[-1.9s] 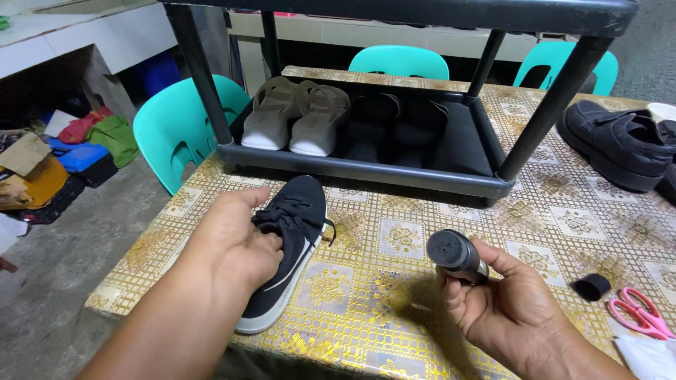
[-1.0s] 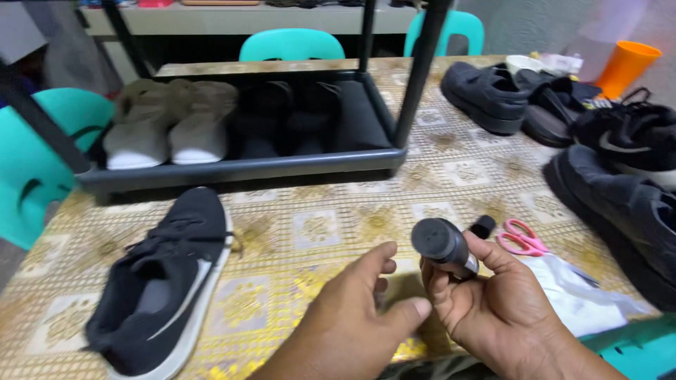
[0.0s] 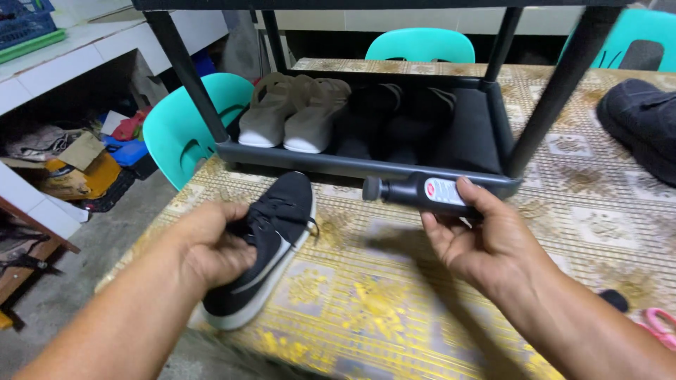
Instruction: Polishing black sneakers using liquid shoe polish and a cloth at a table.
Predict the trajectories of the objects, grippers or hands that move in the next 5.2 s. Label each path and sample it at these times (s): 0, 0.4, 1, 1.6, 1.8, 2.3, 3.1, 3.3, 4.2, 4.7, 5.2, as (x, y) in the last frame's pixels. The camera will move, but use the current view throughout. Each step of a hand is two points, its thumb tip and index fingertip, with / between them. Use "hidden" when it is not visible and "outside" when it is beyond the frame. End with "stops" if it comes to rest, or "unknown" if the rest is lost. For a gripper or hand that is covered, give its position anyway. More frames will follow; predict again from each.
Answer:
black sneaker with white sole: (266, 245) (264, 221) (262, 208) (256, 210) (255, 213) (260, 218) stops
black liquid shoe polish bottle: (428, 193) (372, 181) (343, 161) (334, 164) (323, 172) (368, 158) (343, 178) (345, 178) (345, 154) (353, 172) (345, 181)
left hand: (246, 201)/(255, 207) (283, 189)/(296, 193) (290, 209)/(303, 215) (287, 210)/(304, 198) (286, 209)/(303, 197) (285, 208)/(299, 202) (284, 208)/(300, 206) (285, 207)/(298, 208) (285, 209)/(299, 206) (288, 210)/(301, 203) (289, 215)/(305, 212)
right hand: (464, 179)/(453, 189) (381, 165)/(387, 168) (324, 174)/(328, 173) (313, 178)/(319, 176) (297, 191)/(311, 171) (350, 164)/(357, 165) (321, 191)/(328, 187) (324, 192)/(331, 189) (324, 168)/(332, 165) (334, 183)/(340, 180) (324, 195)/(331, 191)

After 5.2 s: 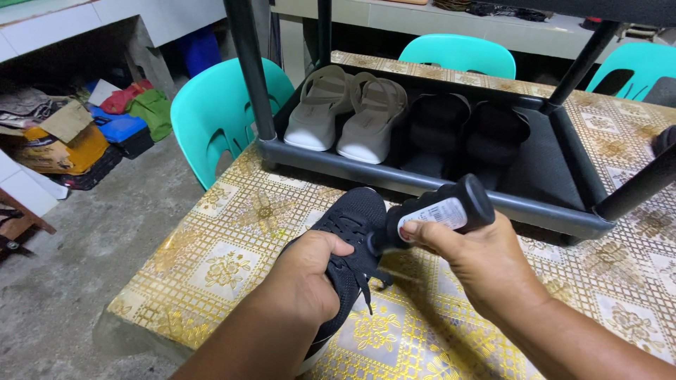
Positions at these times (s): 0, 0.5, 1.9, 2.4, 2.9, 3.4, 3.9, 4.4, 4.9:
black sneaker with white sole: (346, 267) (354, 239) (343, 253) (357, 233) (355, 270) (455, 302) (501, 305) (553, 344) (553, 344)
black liquid shoe polish bottle: (435, 215) (443, 213) (440, 182) (477, 209) (501, 260) (624, 296) (672, 315) stops
pink-handled scissors: hidden hidden hidden hidden outside outside outside (663, 377) outside
left hand: (348, 244)/(357, 237) (358, 251)/(355, 254) (391, 270)/(382, 276) (372, 249)/(371, 251) (355, 240)/(360, 246) (463, 277)/(449, 287) (512, 270)/(455, 269) outside outside
right hand: (411, 231)/(414, 224) (418, 227)/(424, 222) (411, 199)/(414, 193) (455, 212)/(461, 209) (512, 241)/(501, 256) (613, 292)/(579, 288) (646, 308)/(604, 318) outside outside

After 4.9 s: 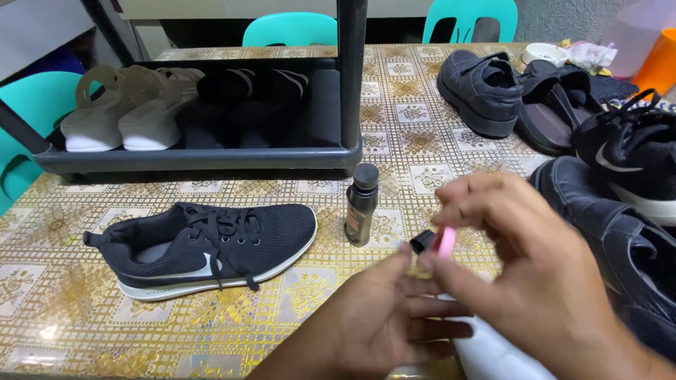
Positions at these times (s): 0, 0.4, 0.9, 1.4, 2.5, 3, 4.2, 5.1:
pink-handled scissors: (444, 243) (363, 300) (334, 290) (349, 258) (329, 252) (337, 253) (338, 244) (334, 257)
left hand: (408, 248)/(449, 290) (345, 268)/(359, 283) (304, 254)/(310, 269) (210, 197)/(184, 192) (216, 227)/(211, 193) (217, 228)/(210, 193) (215, 230)/(210, 196) (249, 222)/(266, 207)
right hand: (435, 255)/(441, 225) (394, 306)/(389, 278) (333, 322)/(333, 282) (328, 275)/(340, 258) (308, 271)/(322, 254) (310, 275)/(331, 252) (309, 260)/(322, 246) (312, 271)/(333, 262)

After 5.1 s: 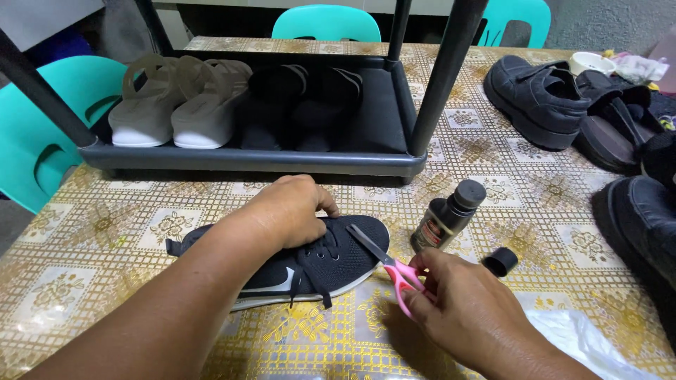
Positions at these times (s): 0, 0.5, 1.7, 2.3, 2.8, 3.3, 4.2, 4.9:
pink-handled scissors: (393, 268) (383, 265) (373, 263) (396, 263) (561, 327) (582, 274) (595, 280) (595, 280)
left hand: (321, 233)/(336, 217) (324, 215)/(321, 223) (310, 222)/(324, 214) (304, 198)/(318, 176) (440, 299)/(440, 284) (624, 330)/(609, 301) (671, 264)/(656, 233) (476, 238)/(467, 223)
right hand: (401, 292)/(418, 282) (389, 288)/(408, 277) (379, 285)/(395, 274) (403, 290)/(410, 276) (572, 351)/(581, 324) (592, 297)/(606, 292) outside outside

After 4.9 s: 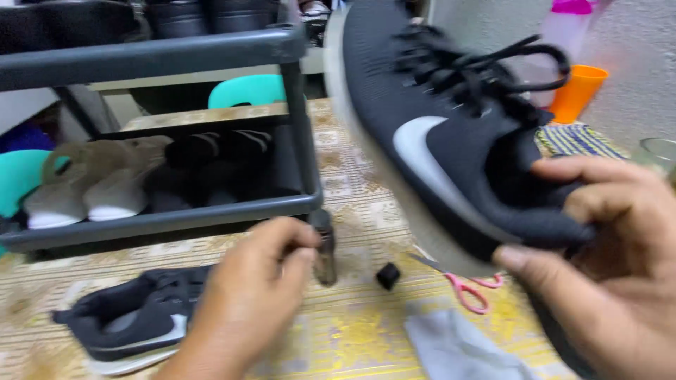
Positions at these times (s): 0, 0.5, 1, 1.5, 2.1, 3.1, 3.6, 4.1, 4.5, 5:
black sneaker with white sole: (143, 317) (114, 335) (94, 319) (77, 333) stops
black sneaker with white sole: (454, 142) (234, 286) (229, 309) (233, 317) (228, 311) (221, 335) (235, 350) (227, 372) (268, 340) (252, 339)
white cloth: (459, 348) (459, 348) (459, 348) (459, 348) (448, 330) (224, 292) (200, 317) (160, 352) (260, 301) (254, 292)
left hand: (314, 259)/(316, 247) (94, 358)/(94, 330) (88, 324)/(60, 318) (194, 290)/(222, 302) (200, 280)/(211, 290) (250, 330)/(247, 360) (271, 358)/(272, 330) (283, 355)/(279, 360) (241, 347)/(246, 356) (214, 321)/(232, 313)
right hand: (508, 245)/(567, 216) outside/(272, 352) outside/(216, 335) (270, 377)/(292, 328) (438, 343)/(451, 308) (269, 310)/(256, 277) (273, 337)/(220, 311) (225, 370)/(180, 344) (334, 324)/(282, 288) (311, 303)/(296, 274)

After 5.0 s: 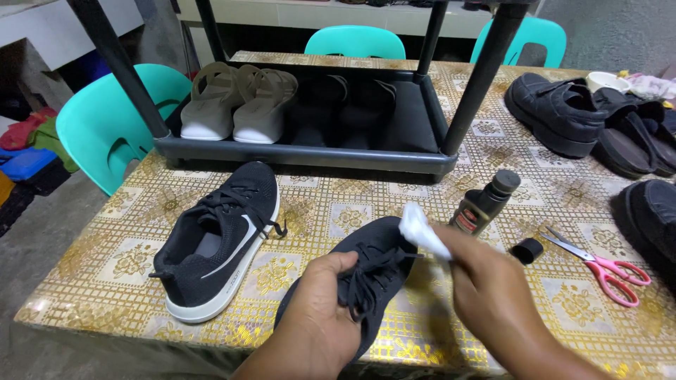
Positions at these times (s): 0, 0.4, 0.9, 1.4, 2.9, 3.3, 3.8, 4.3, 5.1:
black sneaker with white sole: (364, 280) (345, 223) (352, 187) (373, 249) (371, 262) (366, 265) (361, 263) (357, 260) (357, 248)
black liquid shoe polish bottle: (481, 207) (481, 207) (481, 207) (481, 207) (511, 166) (484, 179) (456, 186) (473, 185) (470, 191)
white cloth: (423, 230) (366, 227) (386, 316) (602, 281) (551, 239) stops
left hand: (353, 253)/(365, 250) (313, 215)/(332, 191) (315, 187)/(326, 158) (383, 240)/(388, 239) (400, 279)/(404, 284) (404, 285)/(407, 282) (404, 273)/(409, 285) (399, 270)/(407, 281) (399, 258)/(403, 259)
right hand: (448, 255)/(431, 225) (402, 270)/(380, 225) (406, 298)/(390, 285) (614, 288)/(602, 272) (514, 159)/(525, 156) (459, 195)/(465, 185) (422, 203)/(428, 194) (438, 200)/(450, 198) (434, 202)/(447, 194)

